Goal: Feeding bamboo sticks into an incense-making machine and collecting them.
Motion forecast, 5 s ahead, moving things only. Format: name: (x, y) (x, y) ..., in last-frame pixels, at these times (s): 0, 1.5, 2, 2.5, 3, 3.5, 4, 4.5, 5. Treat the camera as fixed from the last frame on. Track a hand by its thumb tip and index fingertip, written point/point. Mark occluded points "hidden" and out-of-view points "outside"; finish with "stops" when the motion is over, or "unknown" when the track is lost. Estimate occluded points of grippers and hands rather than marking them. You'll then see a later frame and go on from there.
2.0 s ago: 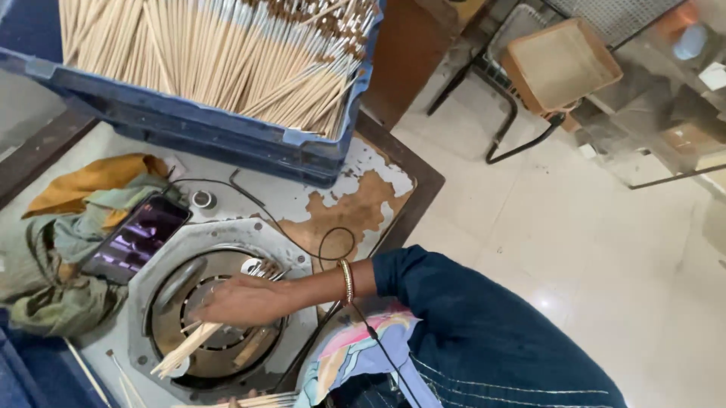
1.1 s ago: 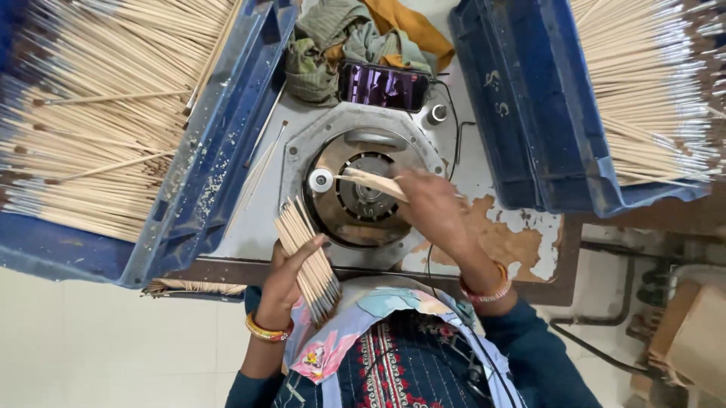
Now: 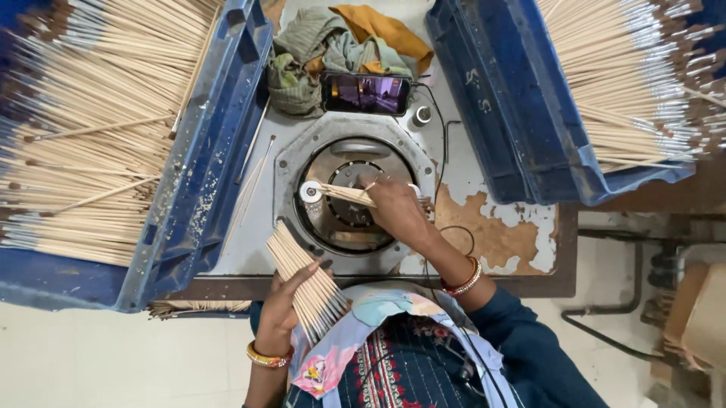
bundle of wooden brush sticks: (369, 198) (375, 196) (342, 253) (368, 197) (389, 202) (362, 194) (371, 193) (369, 192) (374, 242)
thick bundle of wooden brush sticks: (306, 281) (314, 276) (313, 284) (305, 281) (306, 263) (308, 270) (321, 259) (321, 258) (309, 267)
left hand: (311, 264)/(311, 256) (315, 255)/(316, 248) (331, 268)/(328, 248) (311, 262)/(311, 252) (323, 253)/(321, 244) (323, 258)/(318, 245) (337, 250)/(333, 236) (339, 251)/(332, 235) (320, 250)/(311, 239)
right hand: (374, 198)/(364, 183) (381, 197)/(368, 175) (343, 256)/(341, 239) (374, 199)/(363, 178) (382, 221)/(373, 195) (368, 204)/(361, 184) (353, 215)/(360, 214) (349, 215)/(359, 213) (362, 266)/(357, 252)

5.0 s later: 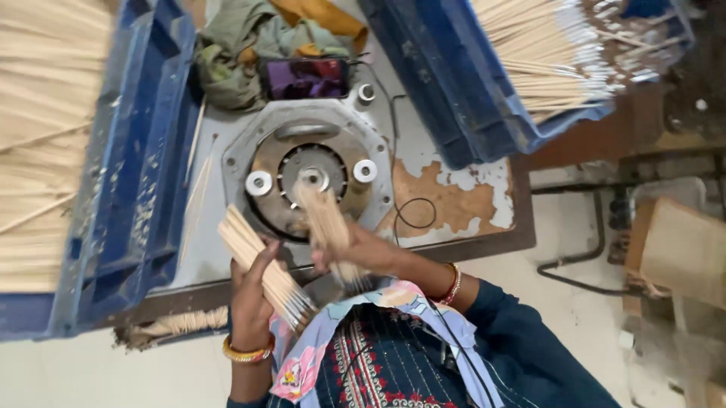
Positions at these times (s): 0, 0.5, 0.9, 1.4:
bundle of wooden brush sticks: (329, 230) (556, 4) outside hidden
thick bundle of wooden brush sticks: (267, 267) (263, 263) (261, 256) (94, 188)
left hand: (276, 248)/(266, 239) (266, 239)/(259, 232) (271, 238)/(261, 229) (132, 179)/(107, 149)
right hand: (319, 257)/(314, 243) outside outside (515, 61)/(523, 53)

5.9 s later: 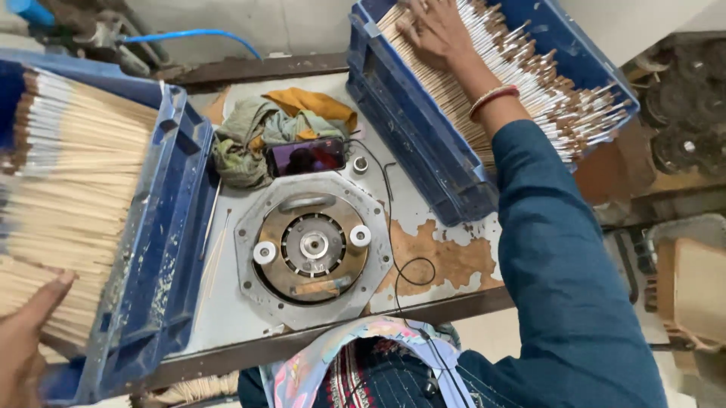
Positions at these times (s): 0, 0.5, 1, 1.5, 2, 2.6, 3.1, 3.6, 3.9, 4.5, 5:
thick bundle of wooden brush sticks: (40, 297) (9, 311) (250, 302) (308, 335) (298, 323) (280, 331) (291, 321) (289, 323) (291, 338) (290, 327) (285, 326)
small bunch of wooden brush sticks: hidden hidden hidden hidden hidden (358, 216) (327, 226) (344, 221) (316, 237) (324, 230) (292, 289)
left hand: (70, 281)/(72, 275) outside (252, 289)/(241, 261) (311, 314)/(299, 287) (314, 309)/(302, 284) (254, 295)/(263, 289) (290, 299)/(277, 282) (288, 294)/(284, 285) (290, 312)/(281, 298) (288, 297)/(283, 285) (301, 309)/(287, 280)
right hand: (397, 29)/outside (408, 58)/(407, 29) (254, 237)/(236, 225) (259, 307)/(249, 297) (305, 300)/(309, 281) (359, 201)/(360, 206) (321, 236)/(317, 231) (342, 235)/(333, 227) (328, 239)/(325, 231) (340, 233)/(335, 223) (310, 278)/(303, 265)

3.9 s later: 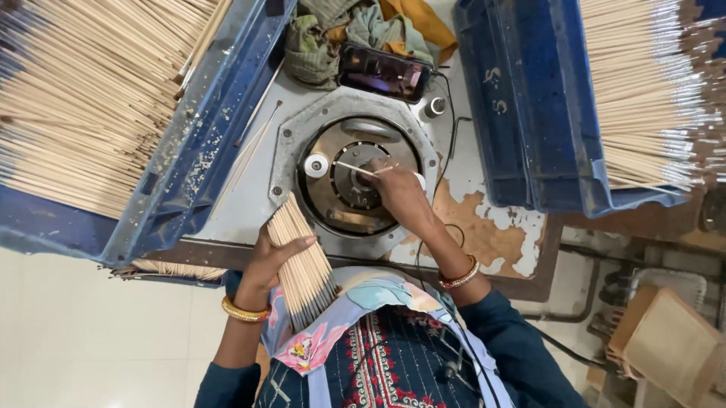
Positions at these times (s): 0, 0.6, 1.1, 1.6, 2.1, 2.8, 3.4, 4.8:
thick bundle of wooden brush sticks: (302, 263) (307, 254) (308, 254) (301, 268) (305, 248) (303, 258) (306, 260) (296, 266)
small bunch of wooden brush sticks: (365, 171) (381, 168) (332, 221) (366, 180) (411, 179) (365, 212) (353, 203) (364, 180)
left hand: (310, 238)/(302, 218) (316, 223)/(311, 207) (330, 243)/(324, 206) (309, 247)/(306, 233) (316, 229)/(312, 215) (329, 243)/(324, 213) (326, 246)/(319, 216) (302, 242)/(297, 226)
right hand: (377, 178)/(377, 169) (397, 179)/(396, 166) (356, 218)/(352, 200) (383, 188)/(376, 168) (393, 195)/(395, 186) (375, 222)/(374, 206) (360, 214)/(355, 198) (381, 186)/(369, 167)

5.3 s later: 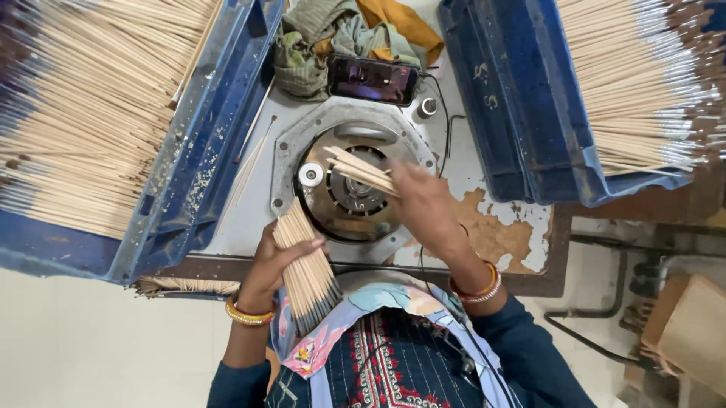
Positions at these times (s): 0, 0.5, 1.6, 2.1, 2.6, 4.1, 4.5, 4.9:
thick bundle of wooden brush sticks: (306, 266) (305, 270) (298, 280) (303, 270) (307, 275) (298, 275) stops
small bunch of wooden brush sticks: (369, 175) (338, 220) (356, 188) (376, 177) (335, 223) (367, 190) (370, 179) (357, 188)
left hand: (313, 244)/(304, 224) (320, 257)/(316, 232) (305, 259)/(295, 244) (307, 243)/(304, 232) (323, 260)/(311, 228) (313, 253)/(303, 237) (307, 242)/(305, 233) (308, 255)/(303, 240)
right hand: (382, 202)/(380, 177) (355, 225)/(345, 202) (374, 192)/(362, 175) (389, 198)/(384, 181) (352, 224)/(343, 208) (358, 204)/(353, 187) (387, 197)/(381, 181) (368, 200)/(357, 182)

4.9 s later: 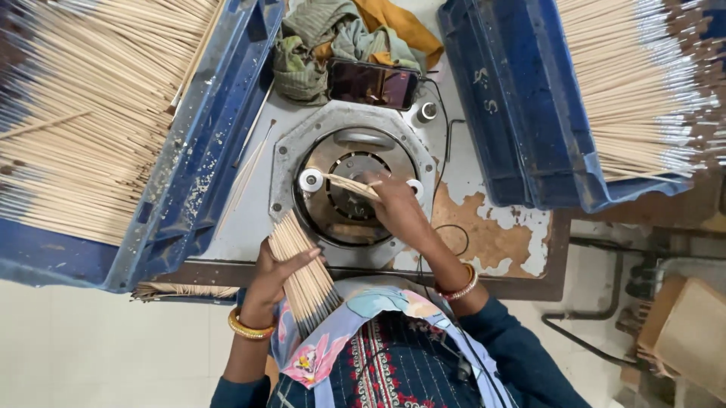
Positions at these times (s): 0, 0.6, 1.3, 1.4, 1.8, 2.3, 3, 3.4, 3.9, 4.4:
thick bundle of wooden brush sticks: (303, 274) (308, 271) (305, 268) (299, 275) (308, 267) (300, 268) (299, 270) (311, 262) (303, 268) (304, 254)
small bunch of wooden brush sticks: (363, 189) (362, 190) (366, 179) (362, 187) (326, 236) (360, 184) (360, 190) (328, 235) (361, 185) (380, 194)
left hand: (312, 255)/(307, 240) (317, 246)/(312, 230) (310, 235)/(307, 227) (300, 240)/(301, 231) (331, 255)/(325, 226) (301, 246)/(299, 235) (296, 233)/(298, 226) (332, 253)/(324, 232) (303, 250)/(297, 233) (318, 240)/(311, 226)
right hand: (373, 201)/(362, 183) (387, 198)/(378, 178) (388, 193)/(382, 178) (383, 193)/(375, 173) (349, 236)/(344, 216) (383, 193)/(371, 174) (382, 197)/(374, 170) (357, 235)/(347, 216) (381, 191)/(373, 174) (381, 218)/(374, 197)

